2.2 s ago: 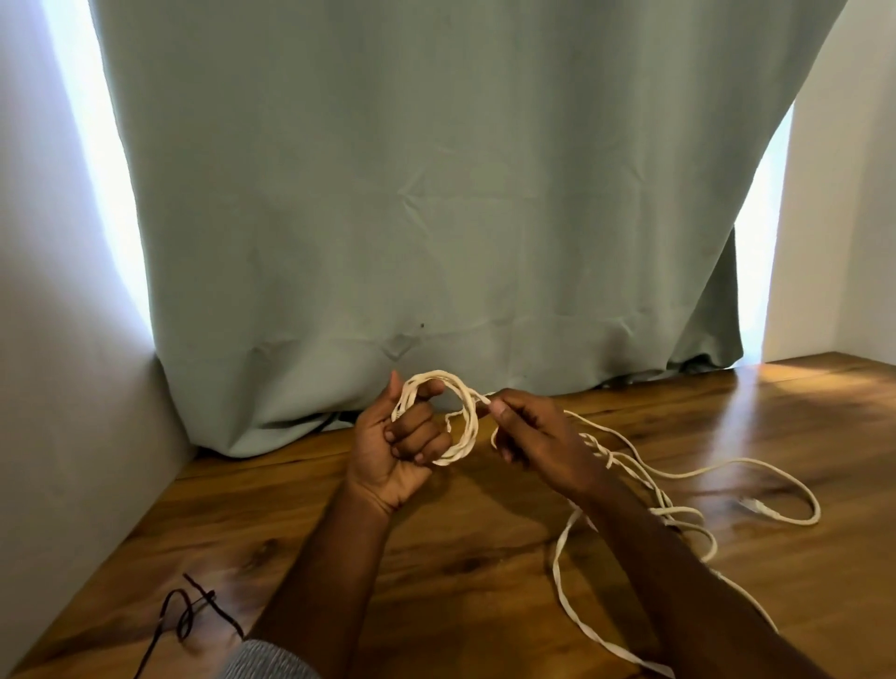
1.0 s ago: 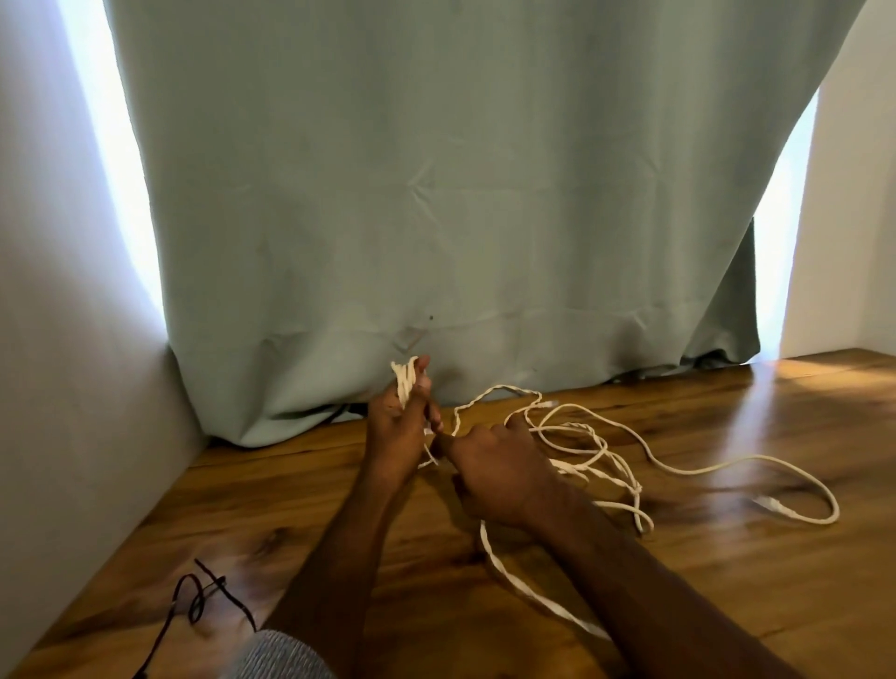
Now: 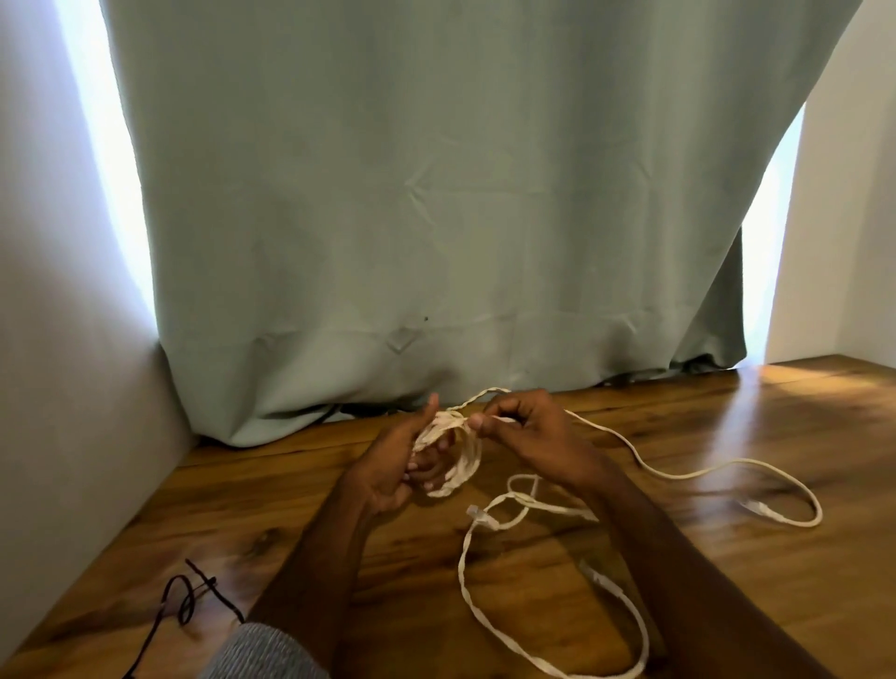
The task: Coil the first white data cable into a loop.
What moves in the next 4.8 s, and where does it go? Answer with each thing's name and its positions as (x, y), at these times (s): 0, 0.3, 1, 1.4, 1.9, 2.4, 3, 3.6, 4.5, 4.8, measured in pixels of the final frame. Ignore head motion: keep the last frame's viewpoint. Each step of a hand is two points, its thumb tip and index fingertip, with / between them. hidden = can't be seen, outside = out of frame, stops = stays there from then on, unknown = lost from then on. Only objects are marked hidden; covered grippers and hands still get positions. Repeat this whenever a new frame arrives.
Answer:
white data cable: (451, 449) (467, 445) (458, 418) (449, 413) (445, 420) (437, 410) (421, 394) (440, 398) (499, 473) (491, 476)
left hand: (441, 398)/(449, 447) (452, 395)/(452, 435) (425, 374)/(442, 405) (407, 372)/(424, 402) (410, 382)/(425, 410) (398, 377)/(414, 403) (378, 367)/(419, 368) (445, 388)/(454, 407) (507, 420)/(506, 446) (484, 410)/(482, 443)
right hand: (469, 417)/(472, 433) (481, 399)/(471, 416) (472, 418)/(465, 416) (484, 452)/(472, 431) (517, 436)/(520, 424) (519, 388)/(523, 381) (471, 455)/(465, 466) (437, 454)/(434, 457) (514, 369)/(510, 420) (495, 385)/(486, 423)

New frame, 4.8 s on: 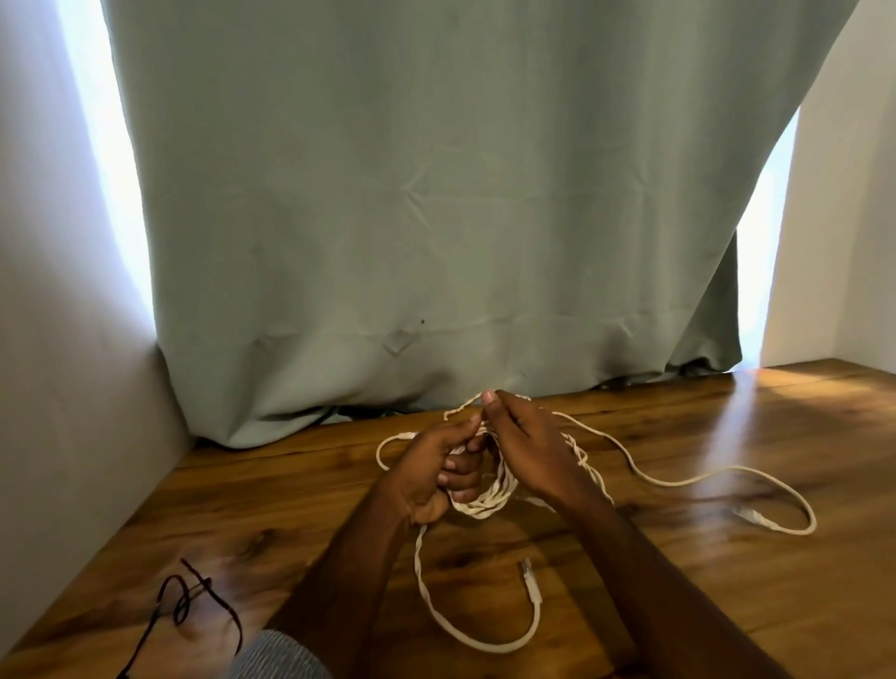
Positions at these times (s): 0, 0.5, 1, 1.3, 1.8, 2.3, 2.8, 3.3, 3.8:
white data cable: (484, 477) (486, 455) (495, 444) (492, 466) (488, 457) (475, 467) (473, 461) (468, 459) (460, 461)
left hand: (478, 413)/(476, 445) (477, 405)/(482, 433) (480, 405)/(486, 442) (495, 414)/(487, 449) (473, 406)/(490, 439) (470, 417)/(481, 436) (473, 391)/(499, 409) (458, 403)/(468, 443) (462, 397)/(473, 448)
right hand: (489, 387)/(480, 426) (512, 380)/(495, 418) (519, 385)/(483, 418) (487, 386)/(485, 447) (503, 392)/(491, 425) (484, 390)/(472, 436) (487, 390)/(475, 401) (481, 383)/(462, 425) (489, 386)/(475, 433)

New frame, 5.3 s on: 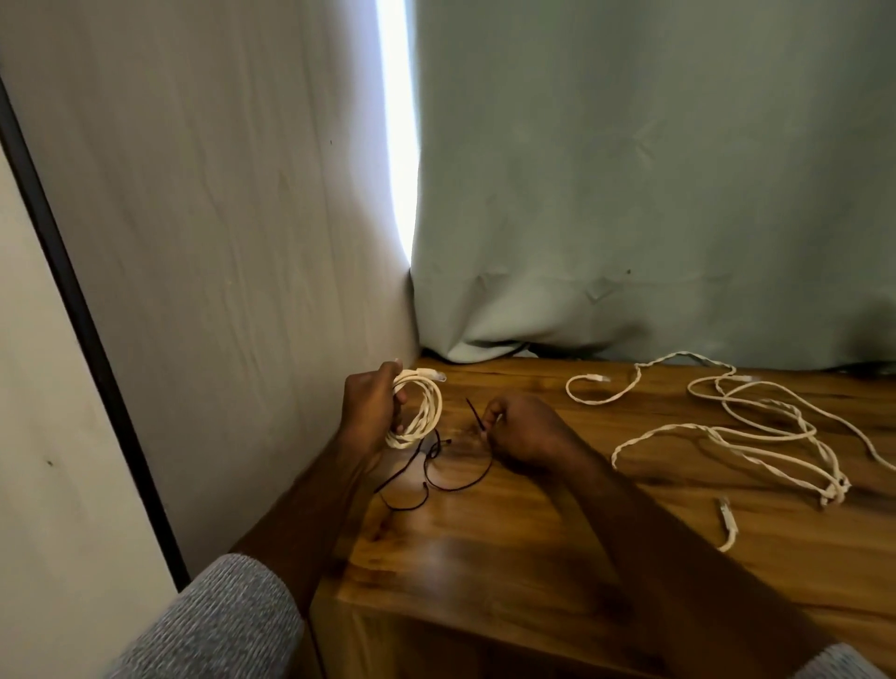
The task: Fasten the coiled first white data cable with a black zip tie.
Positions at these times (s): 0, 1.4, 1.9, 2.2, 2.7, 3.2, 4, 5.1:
white data cable: (416, 407) (448, 396) (447, 403) (455, 375) (584, 366) (584, 373) (618, 381) (623, 390)
black zip tie: (486, 468) (533, 439) (495, 433) (521, 408) (612, 405) (618, 415) (618, 414) (641, 365)
left hand: (397, 362)/(405, 396) (430, 354)/(441, 381) (428, 362)/(440, 384) (424, 336)/(446, 359) (551, 343)/(567, 346) (550, 349)/(564, 351) (602, 356)/(611, 368) (613, 360)/(624, 379)
right hand: (484, 432)/(480, 434) (531, 414)/(516, 415) (490, 389)/(480, 390) (514, 377)/(509, 377) (608, 377)/(602, 391) (606, 382)/(603, 395) (615, 385)/(603, 383) (622, 384)/(611, 389)

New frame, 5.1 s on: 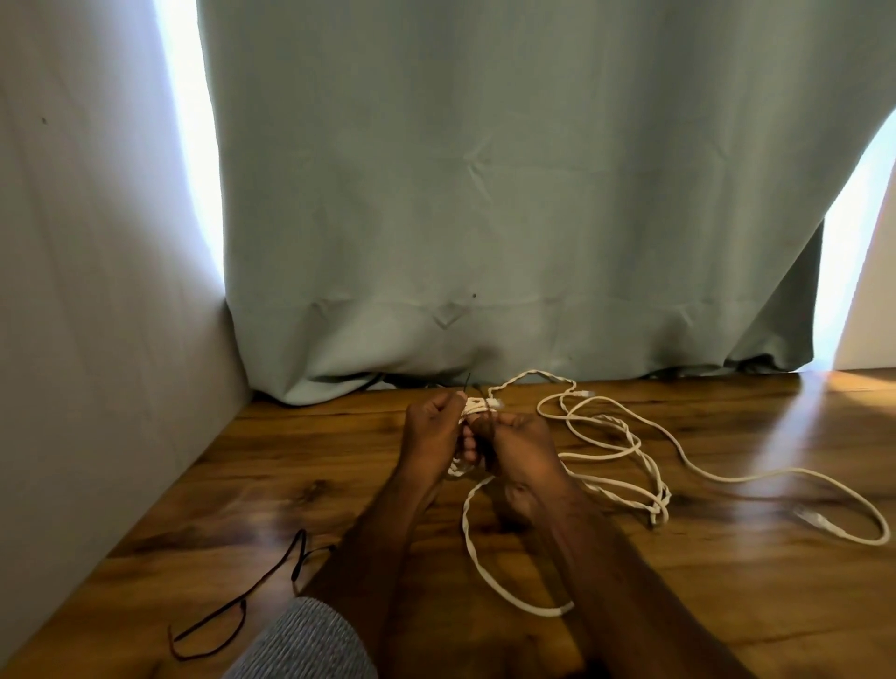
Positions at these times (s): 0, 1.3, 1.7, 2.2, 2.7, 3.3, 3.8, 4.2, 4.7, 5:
white data cable: (472, 427) (473, 428) (464, 431) (472, 426) (481, 437) (496, 457) (495, 452) (495, 454) (490, 456) (495, 448)
black zip tie: (484, 400) (466, 373) (469, 383) (482, 397) (467, 381) (511, 394) (516, 390) (511, 395) (520, 404) (511, 406)
left hand: (460, 394)/(473, 413) (464, 390)/(476, 408) (451, 395)/(464, 410) (453, 388)/(469, 398) (468, 394)/(484, 402) (499, 394)/(502, 405) (510, 408)/(511, 416) (508, 414)/(511, 417) (500, 415)/(505, 418) (490, 387)/(503, 411)
right hand: (469, 421)/(459, 428) (490, 408)/(487, 408) (470, 429)/(464, 415) (478, 417)/(474, 403) (489, 398)/(491, 386) (503, 397)/(497, 392) (505, 394)/(500, 391) (524, 396)/(517, 380) (549, 387)/(548, 375) (526, 404)/(525, 393)

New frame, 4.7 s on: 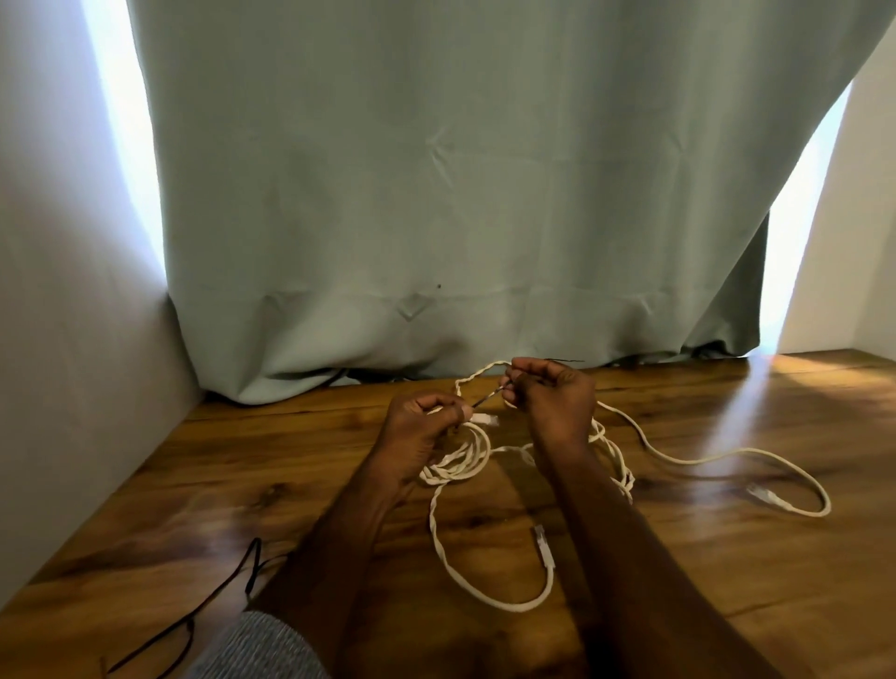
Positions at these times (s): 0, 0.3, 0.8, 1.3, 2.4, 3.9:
black zip tie: (487, 396) (478, 398) (475, 396) (492, 407) (464, 414) (458, 418)
left hand: (467, 408)/(472, 411) (457, 380)/(469, 404) (479, 410)/(484, 404) (480, 411)/(488, 421) (465, 402)/(480, 415) (462, 392)/(478, 407)
right hand: (516, 378)/(515, 366) (494, 396)/(492, 385) (501, 400)/(495, 401) (501, 367)/(525, 344) (471, 384)/(471, 376) (477, 388)/(471, 378)

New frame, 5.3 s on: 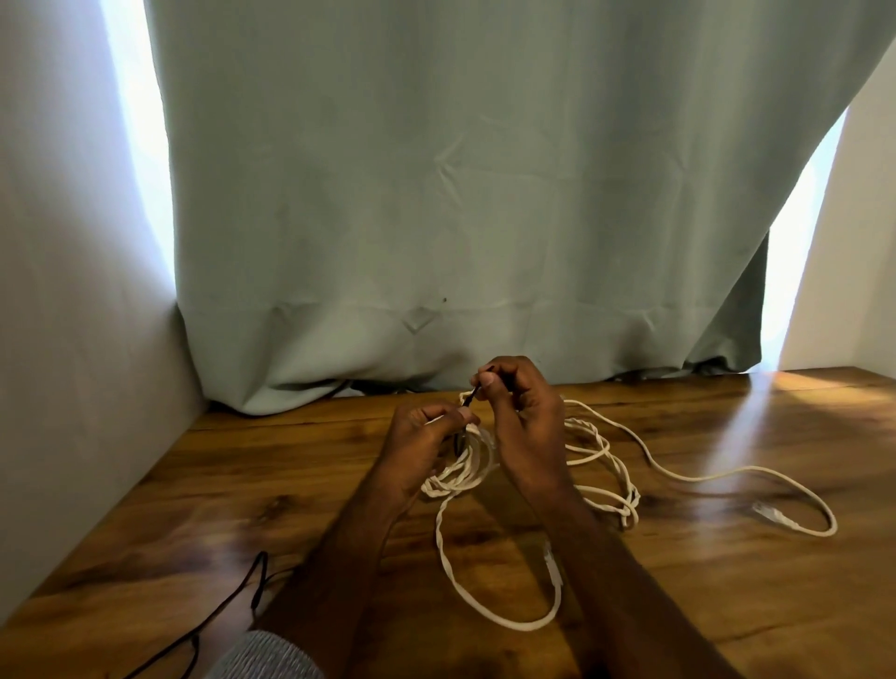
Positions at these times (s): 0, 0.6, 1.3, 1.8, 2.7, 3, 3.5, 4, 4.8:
white data cable: (462, 462) (460, 465) (461, 467) (457, 468) (457, 461) (460, 465) (454, 450) (450, 444) (443, 440)
black zip tie: (466, 409) (460, 437) (464, 436) (458, 435) (460, 416) (495, 414) (474, 382) (451, 390) (442, 432)
left hand: (467, 411)/(478, 424) (464, 412)/(472, 426) (470, 417)/(479, 427) (464, 415)/(477, 428) (459, 409)/(473, 419) (464, 417)/(478, 430) (445, 398)/(459, 406) (435, 395)/(437, 401) (430, 395)/(441, 396)
right hand: (488, 375)/(481, 377) (471, 397)/(465, 386) (477, 406)/(457, 399) (474, 409)/(460, 397) (483, 403)/(469, 406) (512, 378)/(509, 376) (498, 361)/(495, 347) (468, 377)/(464, 362) (444, 435)/(442, 383)

